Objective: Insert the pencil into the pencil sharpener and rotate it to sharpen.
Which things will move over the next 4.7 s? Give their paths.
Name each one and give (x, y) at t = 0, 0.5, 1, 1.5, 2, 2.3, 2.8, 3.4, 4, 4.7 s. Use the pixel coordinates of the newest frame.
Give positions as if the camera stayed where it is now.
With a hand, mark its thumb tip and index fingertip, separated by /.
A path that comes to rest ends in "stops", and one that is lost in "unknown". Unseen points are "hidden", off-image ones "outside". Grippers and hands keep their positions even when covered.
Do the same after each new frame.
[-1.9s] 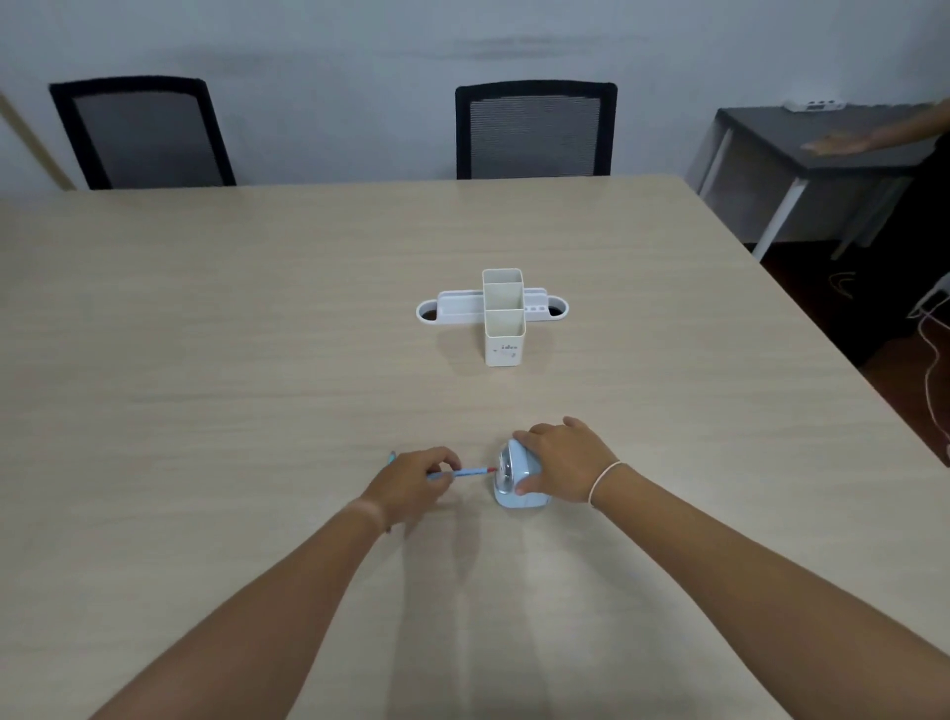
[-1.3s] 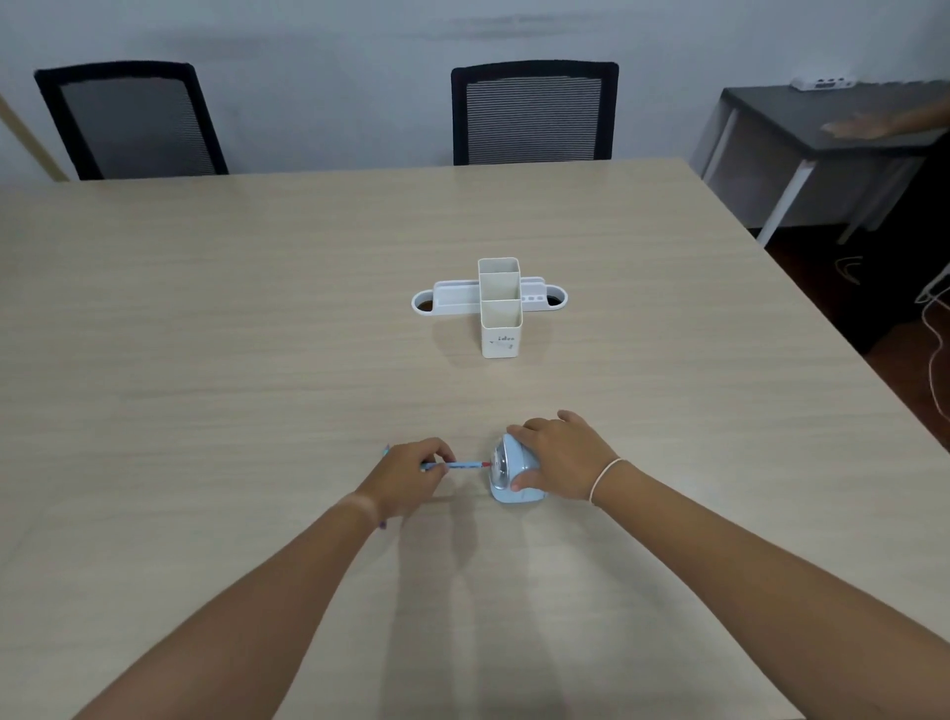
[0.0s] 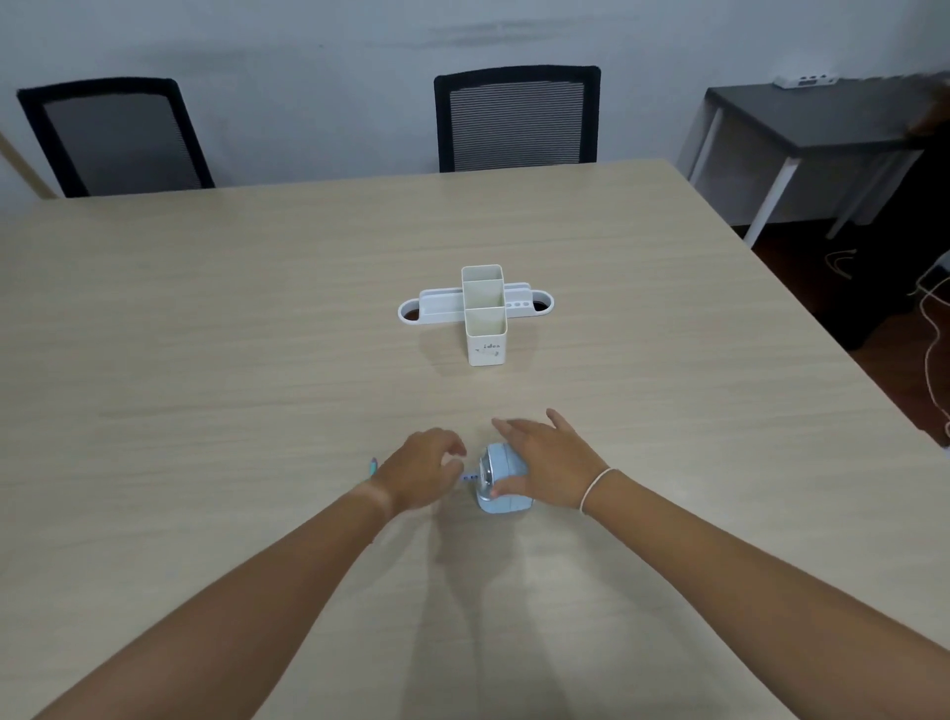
blue pencil with red tip: (466, 478) (434, 483) (415, 474) (417, 476) (419, 476) (417, 479) (416, 478) (417, 475) (423, 466) (418, 482)
light blue crank pencil sharpener: (503, 478) (522, 468) (503, 467) (504, 468) (505, 471) stops
left hand: (458, 461)/(463, 458) (545, 504)/(518, 440) (511, 499)/(497, 450) (513, 497)/(497, 452) (514, 497)/(499, 453) (513, 499)/(501, 451) (513, 498)/(499, 453) (513, 501)/(499, 455) stops
right hand: (486, 482)/(493, 416) (562, 453)/(548, 433) (546, 464)/(534, 461) (546, 430)/(537, 431) (545, 434)/(538, 438) (552, 479)/(544, 491) (548, 443)/(541, 447) (542, 443)/(539, 450) (551, 470)/(546, 476) (549, 491)/(546, 505)

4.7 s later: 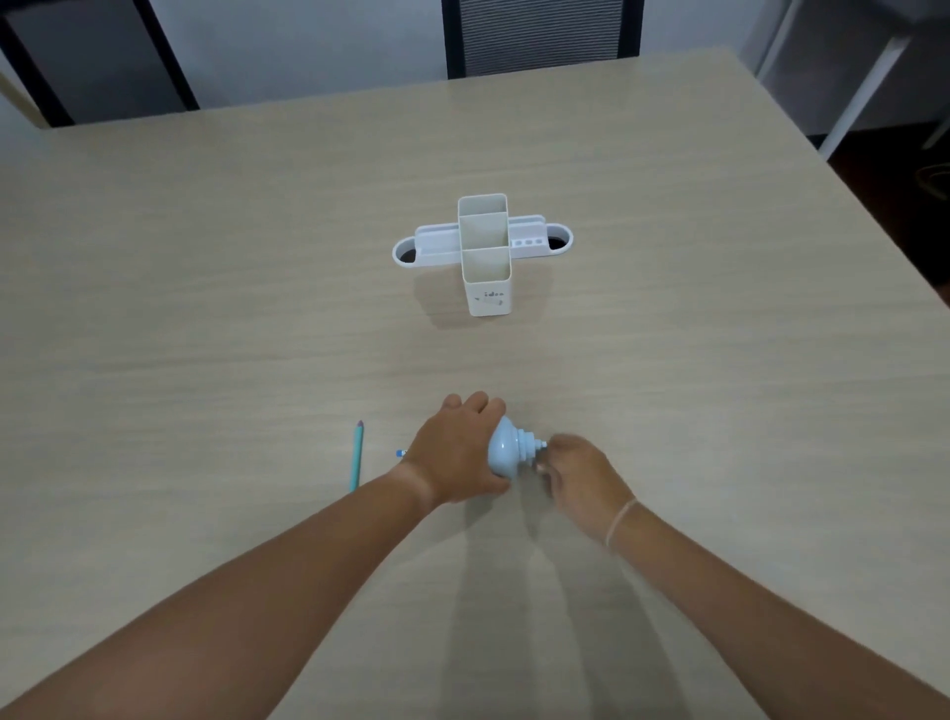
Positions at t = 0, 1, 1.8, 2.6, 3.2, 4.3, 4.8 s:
right hand: (550, 466)/(546, 480) (544, 472)/(547, 495) (546, 401)/(537, 406) (554, 462)/(543, 467) (543, 424)/(543, 438) (551, 460)/(541, 469) (551, 466)/(542, 472)

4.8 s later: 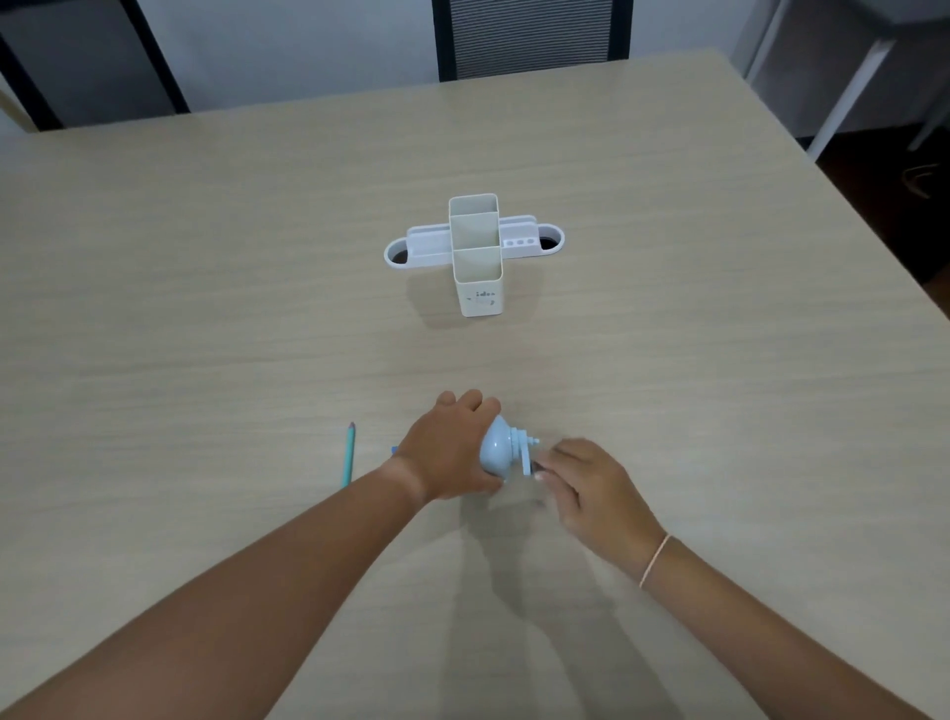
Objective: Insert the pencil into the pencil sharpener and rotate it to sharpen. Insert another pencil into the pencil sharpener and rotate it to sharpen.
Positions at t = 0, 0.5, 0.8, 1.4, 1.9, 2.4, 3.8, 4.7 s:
blue pencil with red tip: (395, 450) (394, 453) (404, 453) (423, 452) (419, 452) (352, 439) (399, 446) (399, 446)
teal pencil: (347, 460) (347, 460) (347, 460) (347, 460) (347, 460) (347, 460) (353, 455) (387, 455)
light blue crank pencil sharpener: (493, 447) (493, 448) (492, 448) (478, 452) (466, 458) stops
left hand: (500, 483)/(488, 426) (500, 484)/(490, 424) (499, 486)/(486, 426) (451, 484)/(448, 402) (419, 444)/(409, 464) (330, 439)/(335, 451) (345, 473)/(347, 472) (375, 452)/(385, 457)
right hand: (542, 465)/(533, 471) (542, 481)/(538, 495) (544, 418)/(531, 421) (521, 421)/(522, 387) (456, 468)/(455, 424) stops

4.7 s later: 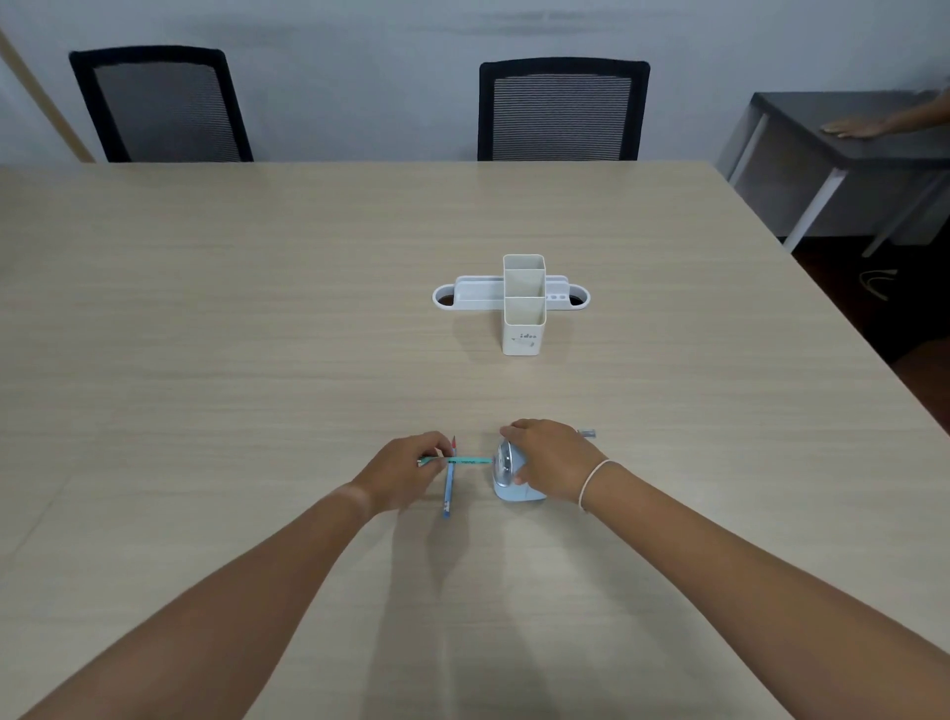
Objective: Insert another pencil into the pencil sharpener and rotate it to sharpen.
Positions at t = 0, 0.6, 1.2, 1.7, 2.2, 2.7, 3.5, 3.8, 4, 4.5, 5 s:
teal pencil: (454, 460) (486, 457) (498, 460) (467, 457) (464, 455) (468, 458) stops
light blue crank pencil sharpener: (517, 469) (519, 468) (526, 465) (541, 464) stops
left hand: (439, 460)/(452, 463) (477, 463)/(485, 466) (485, 452)/(493, 432) (564, 496)/(557, 427) (546, 486)/(540, 439) (546, 487)/(541, 441) (547, 489)/(541, 440) (547, 490)/(541, 443) (549, 489)/(541, 443) stops
right hand: (515, 471)/(508, 434) (515, 472)/(508, 433) (519, 444)/(519, 400) (581, 467)/(564, 455) (595, 464)/(588, 474) (592, 452)/(581, 460) (591, 487)/(581, 498) (579, 479)/(576, 495) (590, 445)/(579, 453) (581, 428)/(573, 432) (590, 473)/(576, 476)

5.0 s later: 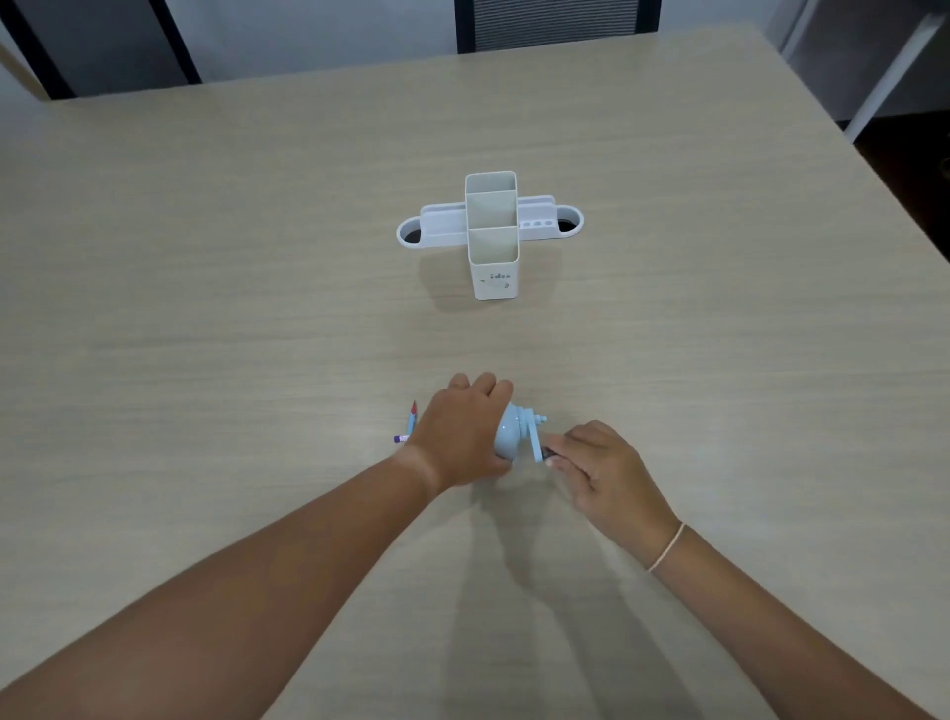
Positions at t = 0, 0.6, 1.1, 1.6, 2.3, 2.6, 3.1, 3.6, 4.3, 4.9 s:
right hand: (554, 450)/(541, 450) (548, 399)/(542, 408) (555, 425)/(544, 431) (555, 418)/(545, 428) (550, 452)/(551, 476) (547, 403)/(546, 419) (548, 452)/(555, 475) (549, 475)/(568, 496) (557, 461)/(555, 475) (554, 400)/(543, 403)

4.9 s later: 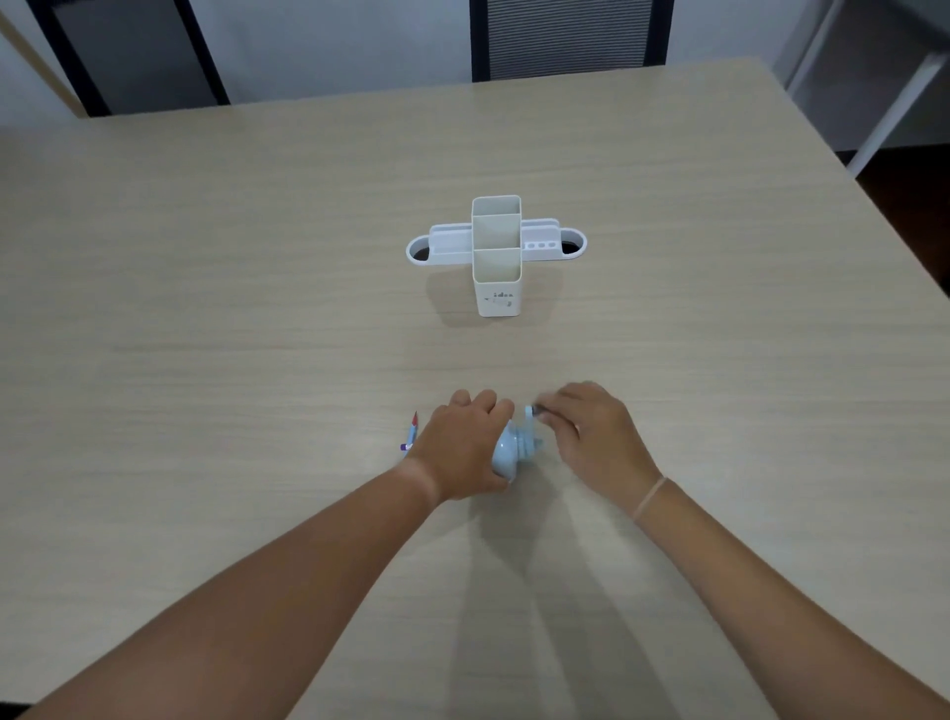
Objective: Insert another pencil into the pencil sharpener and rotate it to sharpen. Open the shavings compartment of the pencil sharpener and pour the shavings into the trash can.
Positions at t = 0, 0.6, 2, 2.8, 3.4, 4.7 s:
teal pencil: (405, 447) (405, 447) (427, 445) (378, 443) (385, 454) hidden
light blue crank pencil sharpener: (502, 450) (504, 450) (468, 458) (467, 457) (468, 460) (483, 454)
left hand: (506, 477)/(501, 424) (507, 475)/(501, 424) (422, 439)/(427, 441) (372, 467)/(377, 463) (384, 481)/(381, 470) (494, 472)/(489, 405)
right hand: (549, 416)/(539, 419) (550, 424)/(540, 426) (462, 465)/(470, 442) (464, 462)/(467, 423) (460, 456)/(454, 410) (557, 483)/(562, 434)

